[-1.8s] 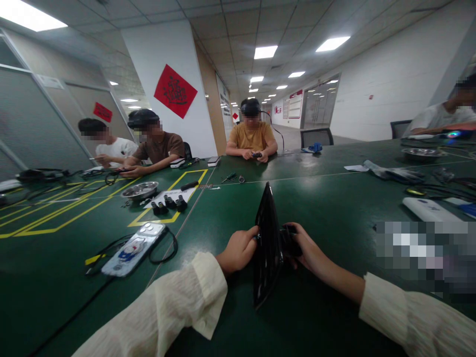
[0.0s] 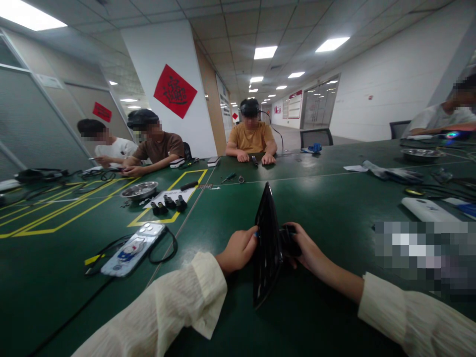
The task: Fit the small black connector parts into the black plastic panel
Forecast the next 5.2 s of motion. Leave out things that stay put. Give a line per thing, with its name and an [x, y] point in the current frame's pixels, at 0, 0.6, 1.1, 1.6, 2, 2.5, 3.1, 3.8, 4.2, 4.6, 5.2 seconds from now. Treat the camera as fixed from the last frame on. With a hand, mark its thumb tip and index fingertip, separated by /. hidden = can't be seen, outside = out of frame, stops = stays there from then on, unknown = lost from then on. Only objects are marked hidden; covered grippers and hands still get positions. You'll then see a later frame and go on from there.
left hand: [258, 236]/[260, 242] [258, 235]/[260, 242] [260, 235]/[259, 243] [260, 235]/[257, 244] [260, 235]/[257, 246] [259, 233]/[255, 249] [258, 234]/[254, 251] stops

